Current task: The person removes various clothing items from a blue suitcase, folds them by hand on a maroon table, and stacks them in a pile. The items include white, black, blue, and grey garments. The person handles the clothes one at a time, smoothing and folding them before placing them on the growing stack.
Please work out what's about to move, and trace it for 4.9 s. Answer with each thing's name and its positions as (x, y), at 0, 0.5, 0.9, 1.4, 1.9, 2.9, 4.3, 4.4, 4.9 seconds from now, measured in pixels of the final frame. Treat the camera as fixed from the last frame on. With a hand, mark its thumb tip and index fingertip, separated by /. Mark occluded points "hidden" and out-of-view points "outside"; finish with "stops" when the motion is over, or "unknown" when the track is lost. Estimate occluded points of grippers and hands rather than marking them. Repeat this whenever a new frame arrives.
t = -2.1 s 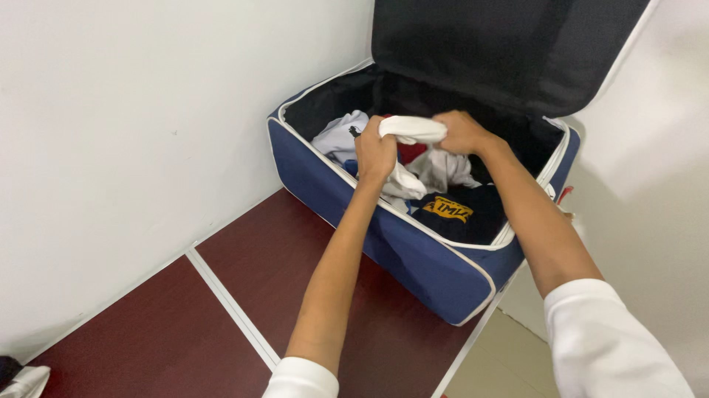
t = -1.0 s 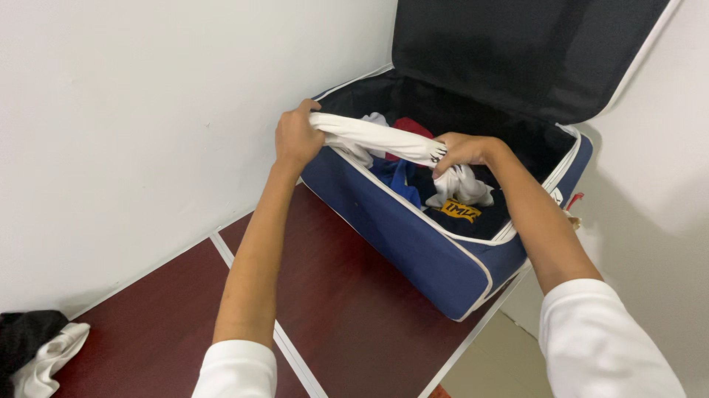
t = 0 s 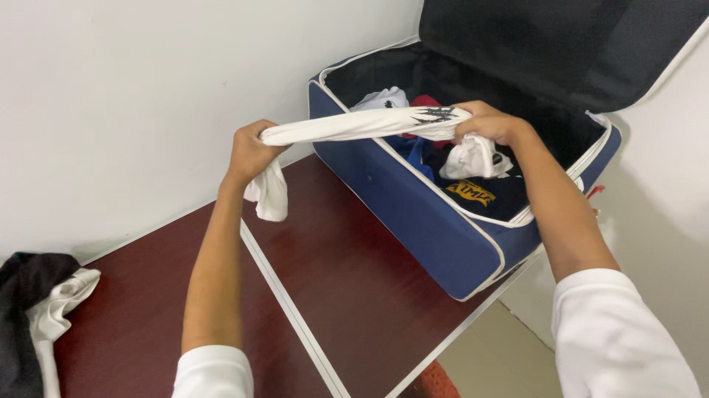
white T-shirt with black print: (366, 124) (314, 159) (262, 210) (208, 279) (123, 337) outside outside outside outside
left hand: (288, 142)/(283, 132) (216, 184)/(222, 171) (170, 228)/(179, 210) (67, 298)/(89, 284) outside outside outside outside outside
right hand: (456, 141)/(439, 125) (419, 142)/(402, 124) (369, 205)/(356, 176) (310, 255)/(302, 238) (253, 243)/(232, 229) outside outside outside outside

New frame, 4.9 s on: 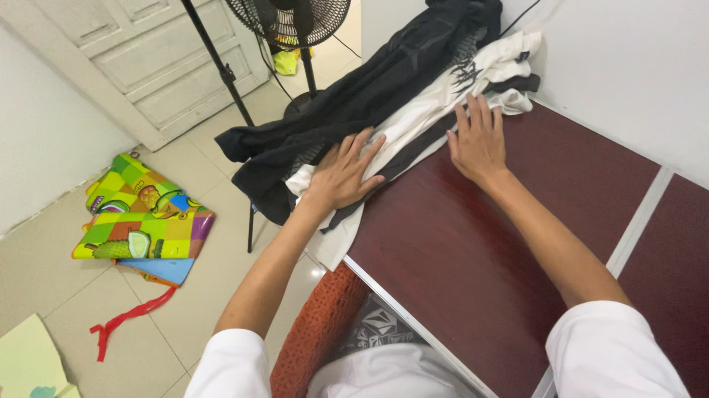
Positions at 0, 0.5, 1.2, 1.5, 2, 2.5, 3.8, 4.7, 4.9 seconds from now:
white T-shirt with black print: (419, 114) (435, 140) stops
left hand: (382, 178)/(380, 138) (421, 182)/(417, 171) (536, 209)/(543, 205) (590, 229)/(593, 216) (667, 281)/(670, 274) (682, 344)/(697, 334) outside outside outside
right hand: (451, 134)/(460, 105) (539, 180)/(531, 163) (651, 259)/(641, 245) (672, 283)/(663, 271) outside outside outside outside outside

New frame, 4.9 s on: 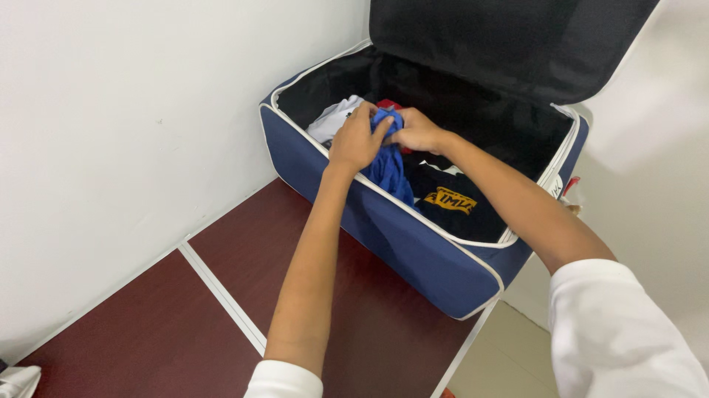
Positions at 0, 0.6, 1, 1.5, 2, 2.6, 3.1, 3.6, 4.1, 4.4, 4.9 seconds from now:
blue shirt: (387, 155) (398, 97) (394, 143) (409, 114) (414, 106) (399, 125) (385, 113) (368, 122) (342, 139) (327, 150) (303, 201)
left hand: (392, 119)/(375, 111) (379, 110)/(375, 101) (384, 127)/(379, 114) (419, 142)/(391, 99) (375, 126)/(372, 113) (378, 110)/(368, 111) (351, 94)/(341, 91) (314, 114)/(312, 103) (252, 154)/(252, 145) (237, 169)/(243, 162) (221, 247)/(213, 245)
right hand: (386, 141)/(378, 131) (427, 90)/(443, 69) (404, 165)/(390, 90) (416, 86)/(412, 77) (437, 109)/(436, 96) (405, 160)/(395, 145) (409, 147)/(397, 136) (406, 163)/(399, 142) (406, 157)/(396, 134) (399, 148)/(391, 135) (371, 188)/(364, 174)

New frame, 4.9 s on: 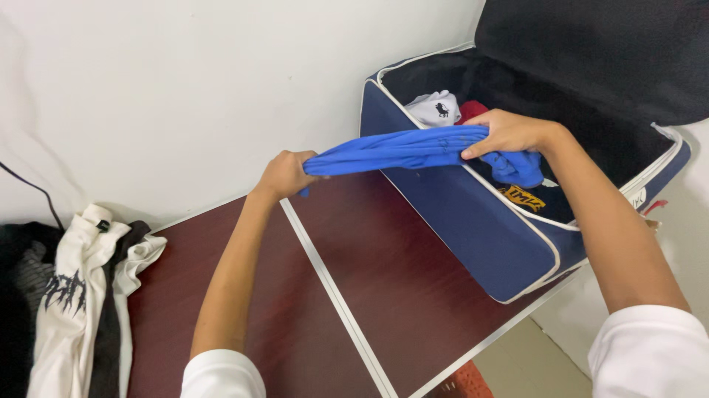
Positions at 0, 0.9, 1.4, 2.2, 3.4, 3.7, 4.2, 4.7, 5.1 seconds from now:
blue shirt: (404, 149) (333, 234) (288, 260) (197, 304) outside outside outside outside outside
left hand: (326, 178)/(320, 176) (243, 253)/(245, 249) (180, 304)/(193, 307) outside outside outside outside outside outside
right hand: (462, 156)/(456, 147) (390, 231)/(391, 226) (357, 223)/(348, 216) (278, 242)/(261, 235) outside (20, 300)/outside outside outside outside

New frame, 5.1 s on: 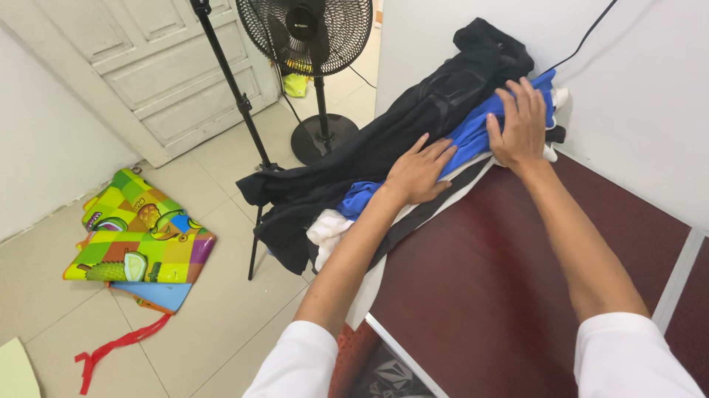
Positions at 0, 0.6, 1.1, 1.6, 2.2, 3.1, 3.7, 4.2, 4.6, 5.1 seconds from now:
blue shirt: (469, 135) (469, 137) (466, 140) (443, 161) stops
left hand: (450, 185)/(453, 146) (441, 186)/(447, 148) (441, 187)/(449, 148) (410, 156)/(380, 111) (386, 181)/(345, 142) (386, 184)/(345, 143) (384, 182)/(345, 141) (384, 179)/(345, 137) (381, 179)/(344, 140) (387, 182)/(347, 143)
right hand: (486, 120)/(496, 92) (488, 117)/(506, 88) (483, 131)/(497, 100) (401, 121)/(396, 94) (424, 114)/(431, 91) (410, 111)/(421, 84) (409, 120)/(413, 96) (401, 124)/(404, 98) (372, 143)/(364, 121) (441, 175)/(446, 140)

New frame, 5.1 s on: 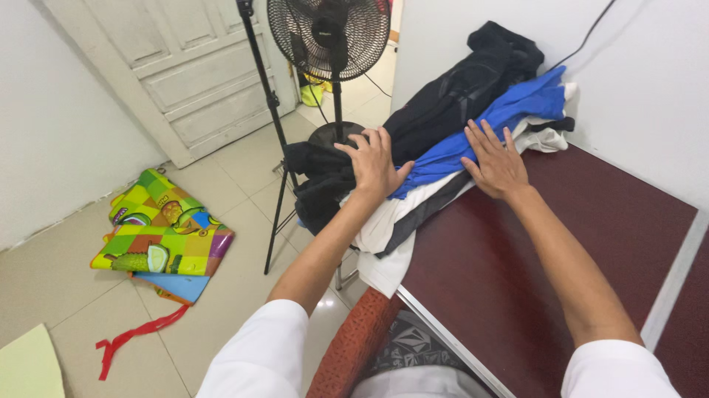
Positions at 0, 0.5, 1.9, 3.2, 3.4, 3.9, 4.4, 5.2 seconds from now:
left hand: (411, 166)/(375, 128) (418, 178)/(422, 146) outside outside outside outside outside outside
right hand: (463, 160)/(468, 128) (558, 233)/(565, 198) outside outside outside outside outside outside

